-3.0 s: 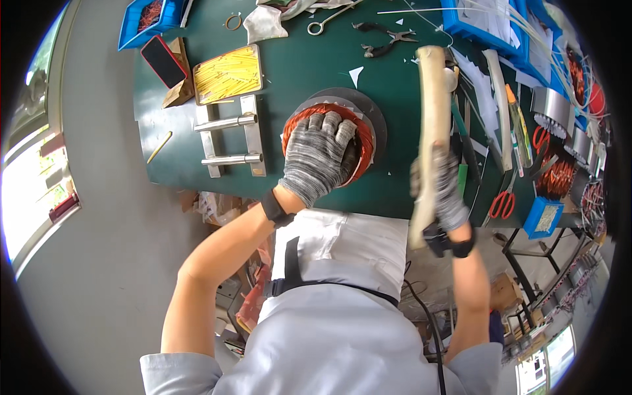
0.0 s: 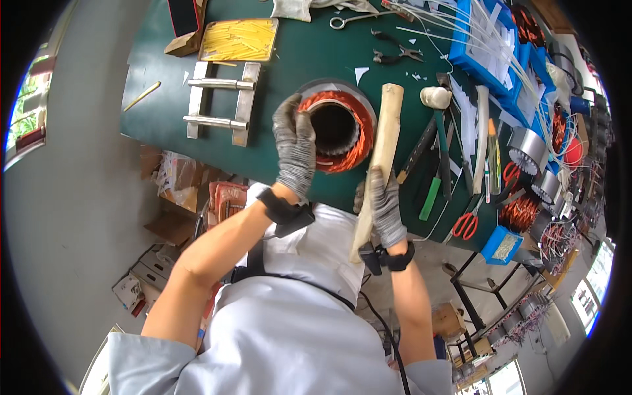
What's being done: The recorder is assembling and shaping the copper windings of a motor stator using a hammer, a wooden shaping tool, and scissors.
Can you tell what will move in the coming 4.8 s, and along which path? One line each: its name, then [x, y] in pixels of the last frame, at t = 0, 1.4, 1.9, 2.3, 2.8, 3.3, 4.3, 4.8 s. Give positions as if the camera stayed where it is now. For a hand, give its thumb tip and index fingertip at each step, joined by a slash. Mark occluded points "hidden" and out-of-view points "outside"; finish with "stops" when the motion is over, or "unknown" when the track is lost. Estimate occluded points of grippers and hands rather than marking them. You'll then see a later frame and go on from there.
wooden shaping stick: [380, 168] [394, 86] [384, 70] [390, 162] [404, 81] [382, 94] [416, 87] [415, 107]
left hand: [306, 113]/[299, 98] [325, 114]/[316, 80] [333, 114]/[331, 88] [321, 116]/[306, 98] [303, 103]/[302, 86] [306, 104]/[308, 89] [304, 117]/[303, 91] [316, 97]/[315, 80]
right hand: [388, 168]/[382, 173] [401, 125]/[424, 95] [396, 86]/[402, 83] [398, 162]/[392, 164] [395, 135]/[423, 111] [389, 123]/[410, 100] [402, 120]/[421, 104] [411, 137]/[427, 120]

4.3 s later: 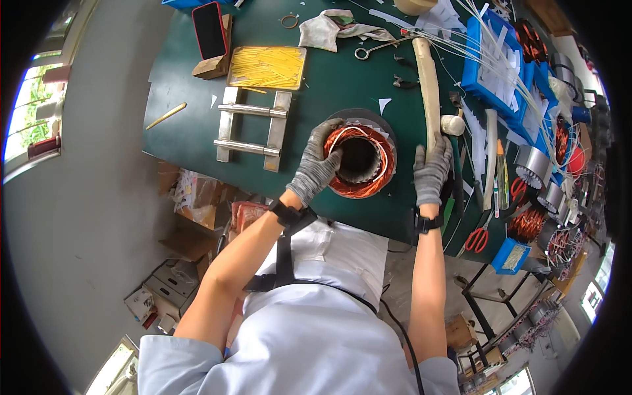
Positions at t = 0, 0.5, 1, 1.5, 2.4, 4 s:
copper-wound motor stator: [359, 158] [362, 150] [362, 150] [354, 152] [358, 154] [402, 183]
wooden shaping stick: [432, 114] [429, 136] [411, 123] [404, 177] [405, 101] [419, 121]
left hand: [334, 145]/[332, 121] [346, 127]/[343, 110] [350, 122]/[343, 111] [339, 128]/[333, 117] [338, 103]/[351, 113] [392, 148]/[393, 142]
right hand: [419, 146]/[436, 130] [428, 162]/[442, 146] [433, 162]/[448, 141] [398, 204]/[412, 198] [415, 132]/[428, 118] [470, 244]/[488, 231]

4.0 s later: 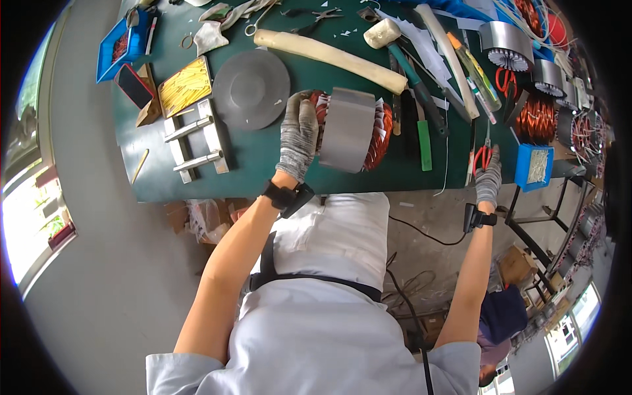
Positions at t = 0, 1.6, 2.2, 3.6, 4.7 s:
copper-wound motor stator: [349, 129] [346, 134] [345, 145] [343, 160] [340, 172]
red-handled scissors: [484, 154] [394, 180] [395, 190] [389, 206] [388, 215]
left hand: [306, 99]/[312, 93] [315, 108]/[310, 105] [314, 120]/[320, 130] [318, 140]/[320, 144] [313, 168]/[315, 162]
right hand: [480, 167]/[495, 146] [409, 162]/[377, 183] [401, 175]/[379, 192] [395, 189]/[374, 212] [396, 193]/[376, 214]

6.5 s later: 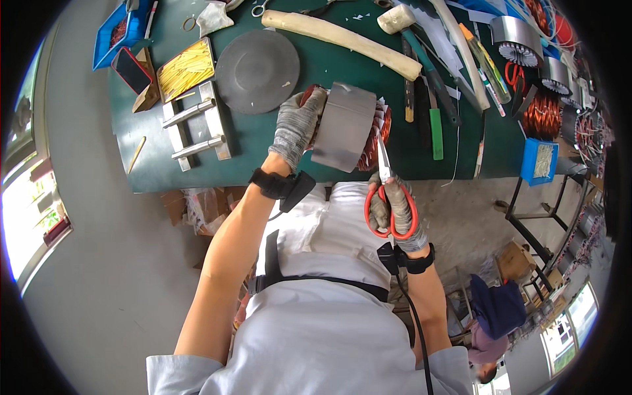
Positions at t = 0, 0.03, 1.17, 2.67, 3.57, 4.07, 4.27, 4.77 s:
copper-wound motor stator: [345, 126] [345, 127] [342, 139] [344, 123] [343, 132] [343, 135] [344, 136] [344, 141]
red-handled scissors: [388, 190] [389, 189] [393, 191] [400, 168] [400, 180] [397, 181] [399, 182] [398, 189]
left hand: [321, 88]/[324, 102] [320, 90]/[323, 103] [316, 117]/[317, 121] [311, 93]/[318, 100] [309, 100]/[316, 110] [311, 105]/[315, 113] [312, 107]/[316, 113] [312, 115]/[317, 122]
right hand: [390, 176]/[370, 188] [391, 175]/[369, 187] [399, 168]/[376, 188] [405, 147]/[383, 172] [402, 167]/[384, 190] [403, 164]/[382, 185] [401, 166]/[385, 189] [400, 176]/[385, 196]

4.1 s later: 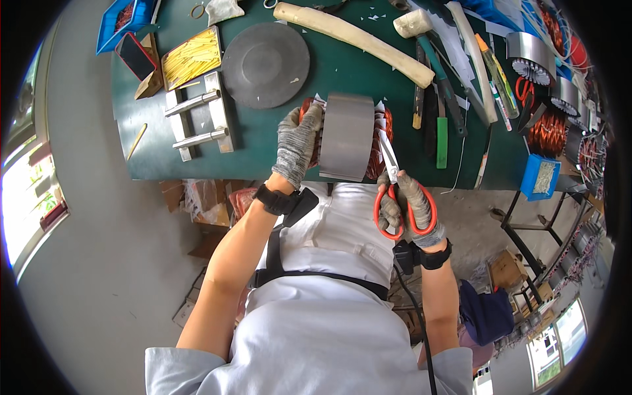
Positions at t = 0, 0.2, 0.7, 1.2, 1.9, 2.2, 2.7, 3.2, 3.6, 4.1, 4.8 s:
copper-wound motor stator: [348, 136] [348, 138] [348, 143] [349, 129] [351, 120] [351, 120] [349, 119] [348, 124] [348, 124] [350, 117] [355, 121]
red-handled scissors: [399, 188] [401, 189] [399, 196] [393, 187] [396, 181] [393, 181] [385, 181] [400, 165] [403, 169] [415, 176] [409, 162]
left hand: [318, 104]/[321, 112] [319, 106]/[322, 112] [318, 115]/[322, 121] [320, 96]/[325, 102] [323, 86]/[326, 95] [324, 86]/[326, 97] [322, 86]/[324, 97] [321, 91]/[324, 98] [321, 94]/[324, 101] [367, 125]/[386, 97] [346, 125]/[369, 112]
right hand: [406, 171]/[384, 191] [405, 173]/[386, 194] [402, 183]/[386, 202] [396, 176]/[377, 192] [396, 171]/[382, 182] [392, 170]/[379, 183] [387, 169]/[372, 181] [409, 150]/[384, 171] [409, 153]/[388, 176] [421, 163]/[399, 177] [418, 136]/[392, 160]

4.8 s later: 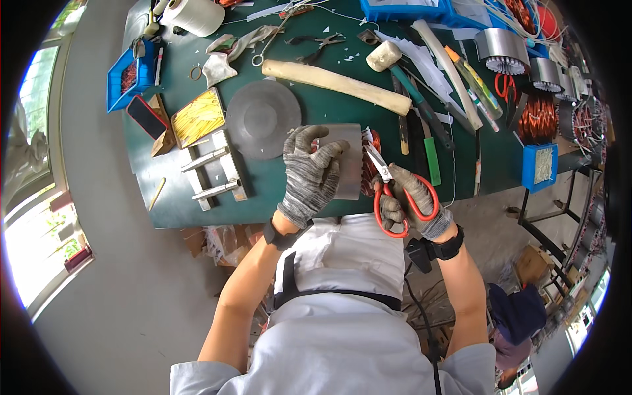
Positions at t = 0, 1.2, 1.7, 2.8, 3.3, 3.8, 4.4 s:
copper-wound motor stator: [343, 161] [343, 178] [343, 188] [343, 196] [345, 189] [345, 154] [344, 166]
red-handled scissors: [395, 188] [393, 206] [393, 219] [400, 218] [400, 205] [397, 205] [391, 209]
left hand: [336, 165]/[353, 151] [313, 165]/[315, 157] [314, 171]/[318, 169] [315, 189]/[315, 180] [314, 168]/[321, 169] [317, 131]/[323, 139] [313, 148]/[321, 150]
right hand: [399, 164]/[380, 189] [393, 187]/[382, 210] [391, 199]/[380, 223] [398, 195]/[387, 220] [400, 185]/[391, 210] [403, 187]/[380, 203] [394, 191]/[376, 209]

